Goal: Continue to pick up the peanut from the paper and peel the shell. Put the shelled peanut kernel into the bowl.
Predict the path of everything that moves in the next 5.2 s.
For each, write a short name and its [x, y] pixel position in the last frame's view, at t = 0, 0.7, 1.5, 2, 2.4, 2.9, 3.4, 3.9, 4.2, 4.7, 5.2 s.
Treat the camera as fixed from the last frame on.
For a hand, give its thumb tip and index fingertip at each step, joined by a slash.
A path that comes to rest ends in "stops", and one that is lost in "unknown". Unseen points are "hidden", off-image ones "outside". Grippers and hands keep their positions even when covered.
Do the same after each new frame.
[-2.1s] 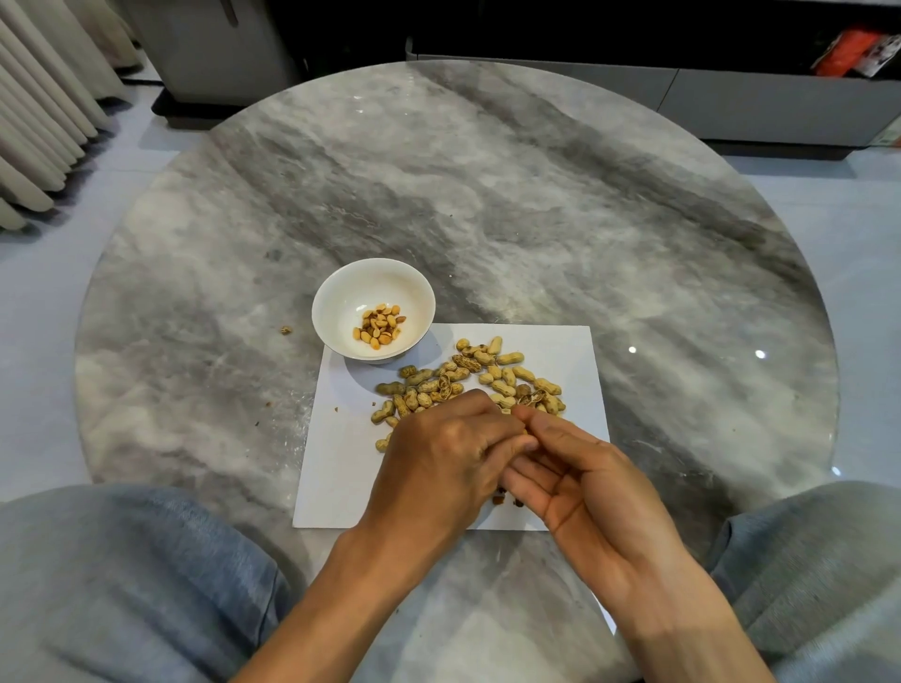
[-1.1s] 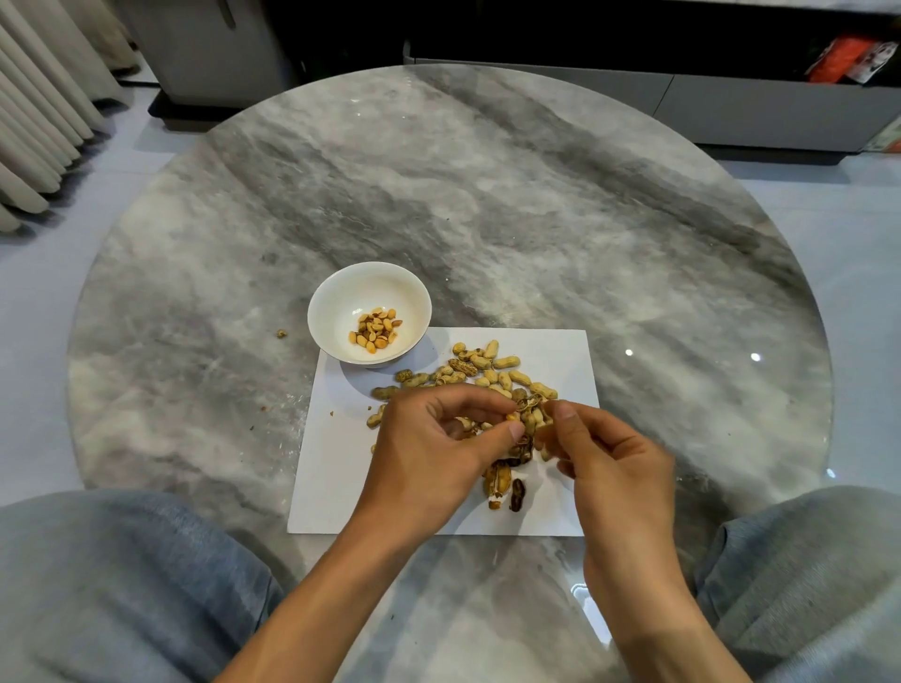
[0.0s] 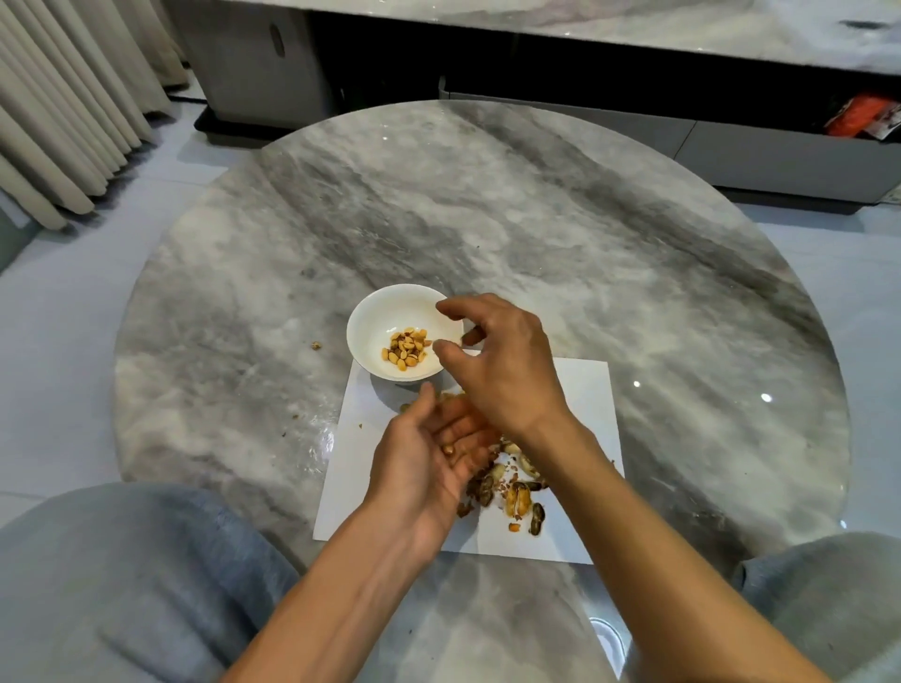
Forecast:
pale peanut piece: hidden hidden outside outside [473, 678] [485, 558] [495, 399] hidden hidden hidden hidden
left hand: [435, 380]/[484, 396] [506, 405]/[531, 386] [463, 396]/[479, 389] [477, 404]/[490, 397] [479, 404]/[494, 398] [460, 391]/[477, 383] [487, 403]/[497, 385] [475, 413]/[487, 405] [467, 408]/[471, 394] [473, 420]/[473, 410] [476, 428]/[478, 420]
right hand: [442, 336]/[437, 308] [520, 424]/[512, 436] [543, 421]/[538, 427] outside/[480, 682] [470, 671]/[487, 673] [485, 546]/[490, 549] [497, 408]/[480, 420] [537, 443]/[531, 436] [636, 443]/[624, 436] [486, 528]/[485, 534] [513, 534]/[516, 539]

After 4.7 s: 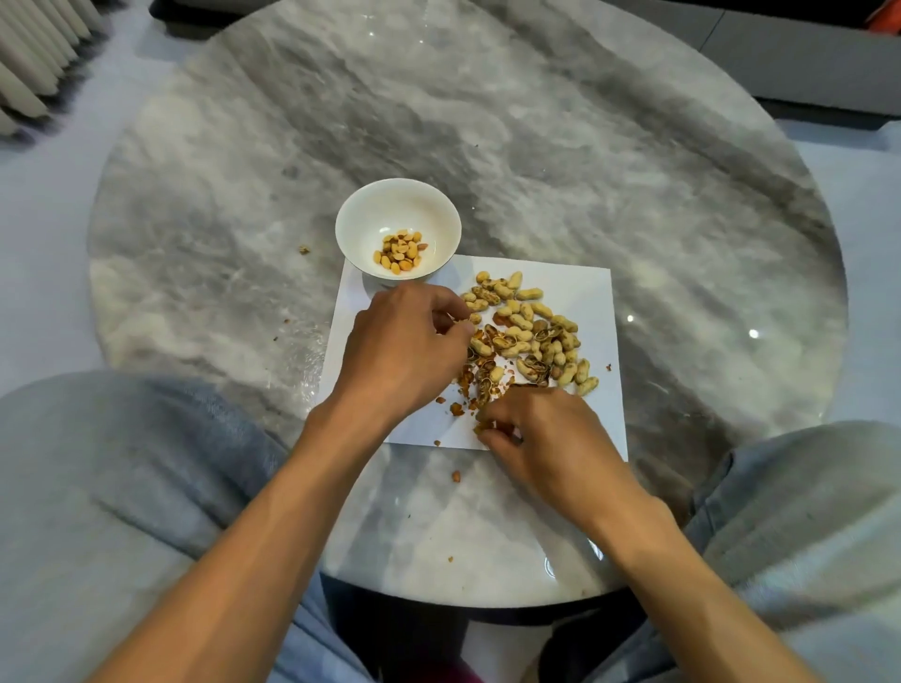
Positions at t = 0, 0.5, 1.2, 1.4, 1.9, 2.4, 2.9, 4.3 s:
shelled peanut kernel: hidden hidden [508, 371] [500, 371] [395, 221] hidden hidden hidden
peanut in shell: [587, 384] [587, 384] [587, 384] [587, 384] [587, 384] [587, 384] [578, 366] [538, 296]
left hand: [471, 318]/[471, 309] [474, 325]/[476, 319] [457, 413]/[458, 427] [463, 407]/[470, 411] [465, 424]/[475, 432] [455, 417]/[470, 422] [423, 258]/[436, 236] [531, 297]/[540, 277]
right hand: [483, 424]/[482, 431] [509, 431]/[512, 435] [508, 388]/[499, 371] [513, 371]/[500, 365] [473, 231]/[468, 226] [609, 313]/[598, 311] [573, 367]/[564, 362] [546, 298]/[513, 316]

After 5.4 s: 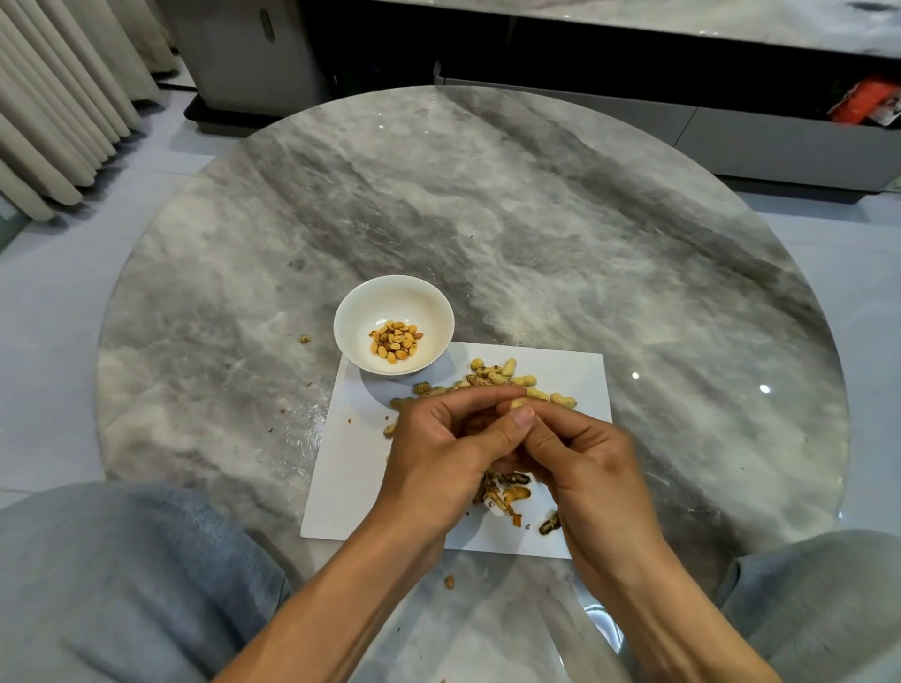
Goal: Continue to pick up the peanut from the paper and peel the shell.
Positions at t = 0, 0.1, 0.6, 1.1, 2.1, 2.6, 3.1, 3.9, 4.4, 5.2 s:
peanut in shell: [520, 404] [519, 402] [522, 401] [517, 405] [486, 399] [466, 430] [476, 433] hidden hidden hidden
left hand: [530, 417]/[533, 391] [528, 415]/[533, 389] [521, 417]/[538, 378] [522, 424]/[529, 381] [476, 374]/[501, 377] [480, 394]/[505, 394] [466, 394]/[506, 399] [459, 387]/[509, 401] [499, 411]/[520, 402] [506, 407]/[523, 399]
right hand: [519, 416]/[493, 405] [517, 414]/[495, 405] [523, 412]/[508, 400] [529, 414]/[520, 399] [507, 409]/[502, 386] [540, 392]/[527, 386] [517, 410]/[506, 379] [498, 429]/[486, 408] [519, 419]/[505, 410] [514, 402]/[499, 402]

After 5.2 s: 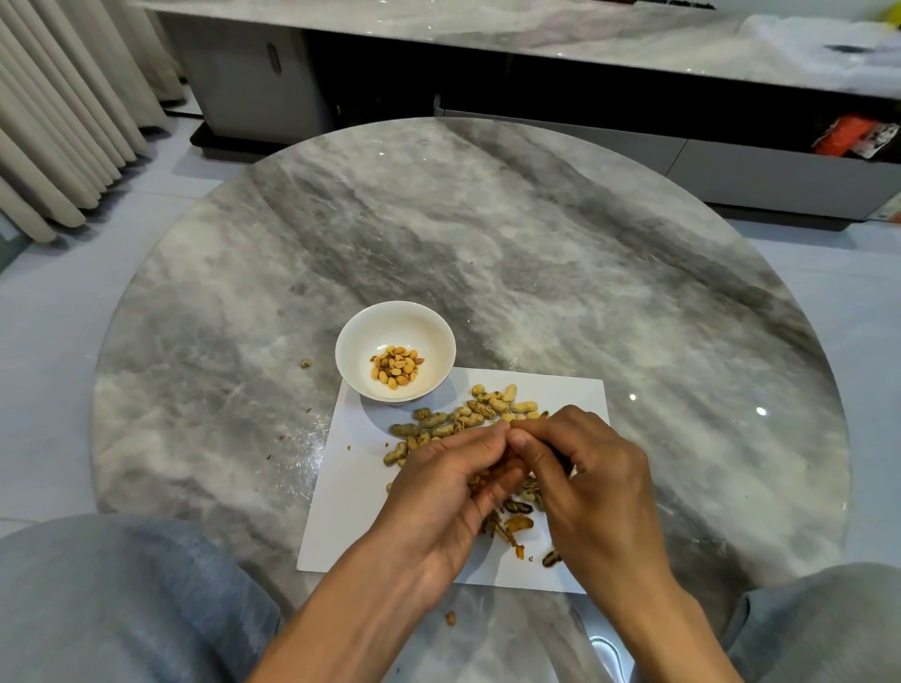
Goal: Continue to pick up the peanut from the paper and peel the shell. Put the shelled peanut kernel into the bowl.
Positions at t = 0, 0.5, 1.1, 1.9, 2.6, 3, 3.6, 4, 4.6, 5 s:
handful of peanut kernels: [479, 480] [477, 475] [469, 474] [477, 474] [486, 463] [468, 455] [413, 367] hidden hidden hidden
peanut in shell: hidden hidden hidden hidden hidden hidden [577, 491] [569, 477] [539, 426] [541, 414]
left hand: [508, 436]/[525, 427] [507, 429]/[520, 423] [489, 437]/[510, 424] [456, 393]/[523, 423] [463, 405]/[516, 423] [449, 397]/[490, 403] [419, 322]/[439, 320] [491, 387]/[500, 372] [531, 417]/[538, 409] [550, 427]/[545, 407]
right hand: [517, 431]/[502, 430] [529, 420]/[515, 425] [527, 425]/[520, 427] [485, 472]/[473, 465] [552, 428]/[546, 409] [527, 436]/[517, 434] [605, 457]/[593, 455] [563, 475]/[570, 484] [542, 441]/[529, 429] [542, 429]/[524, 415]

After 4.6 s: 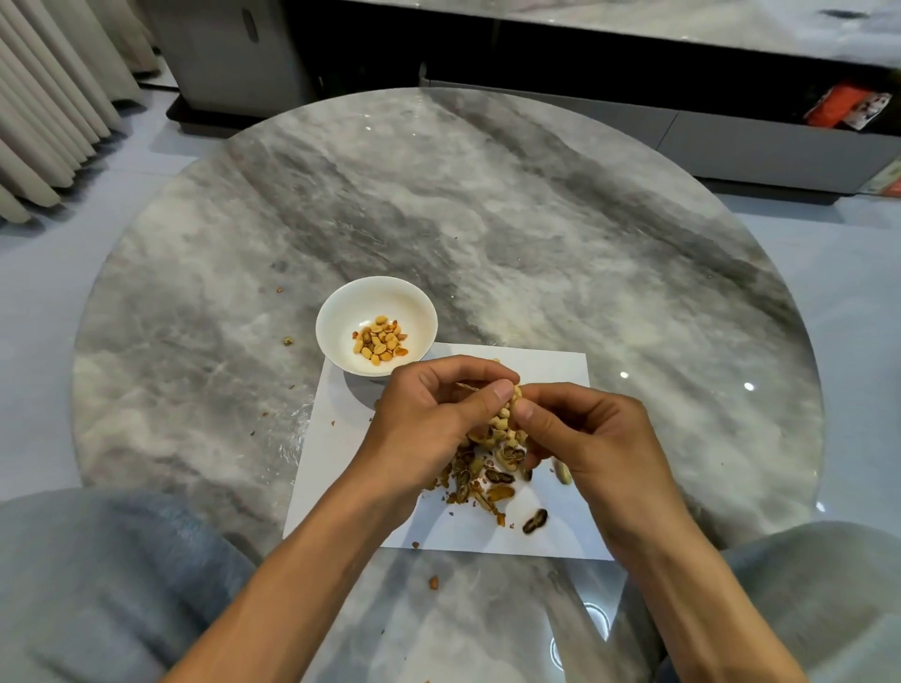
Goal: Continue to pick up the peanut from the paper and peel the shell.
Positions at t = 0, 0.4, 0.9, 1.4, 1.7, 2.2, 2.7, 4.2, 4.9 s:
peanut in shell: [515, 396] [516, 384] [521, 376] [513, 404] [515, 399] [515, 393] [499, 392] [453, 434] [522, 391]
left hand: [508, 389]/[516, 381] [525, 397]/[523, 378] [520, 394]/[531, 361] [514, 414]/[531, 378] [519, 412]/[521, 377] [512, 411]/[518, 371] [487, 380]/[506, 369] [463, 405]/[493, 358] [514, 420]/[524, 392]
right hand: [518, 411]/[506, 400] [518, 399]/[501, 386] [525, 389]/[512, 376] [516, 411]/[512, 397] [520, 406]/[515, 391] [529, 398]/[514, 386] [511, 396]/[506, 387] [463, 435]/[456, 418] [519, 401]/[519, 439]

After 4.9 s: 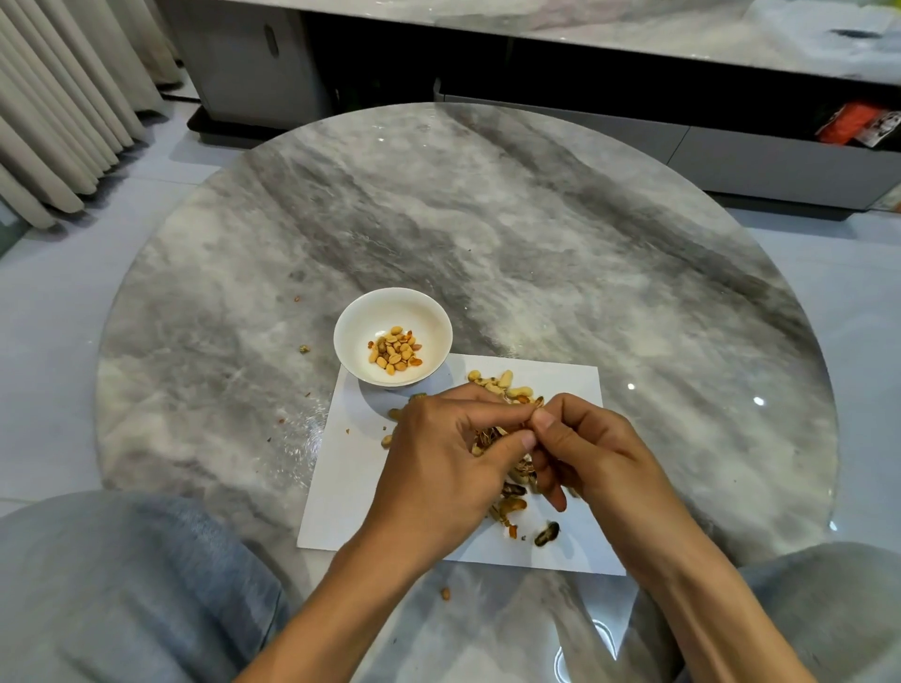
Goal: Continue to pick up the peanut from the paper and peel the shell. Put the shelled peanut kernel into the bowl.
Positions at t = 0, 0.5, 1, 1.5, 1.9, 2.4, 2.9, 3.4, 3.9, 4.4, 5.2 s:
peanut in shell: [538, 404] [538, 403] [518, 408] hidden hidden hidden hidden hidden hidden hidden hidden
peeled peanut kernels: hidden hidden hidden hidden [466, 448] [496, 431] [526, 414] [503, 419] [499, 423] [509, 414] [442, 322]
left hand: [530, 433]/[540, 405] [524, 416]/[534, 394] [521, 417]/[525, 415] [526, 443]/[535, 431] [448, 374]/[502, 390] [487, 388]/[515, 378] [526, 426]/[535, 391] [513, 413]/[526, 410] [512, 422]/[527, 402] [522, 412]/[527, 400] [412, 383]/[452, 379]
right hand: [535, 414]/[534, 451] [535, 405]/[518, 441] [522, 417]/[504, 439] [550, 411]/[503, 416] [500, 437]/[492, 432] [495, 426]/[484, 439] [535, 402]/[522, 433] [554, 438]/[533, 400] [543, 427]/[532, 400] [547, 441]/[532, 401] [475, 276]/[426, 276]

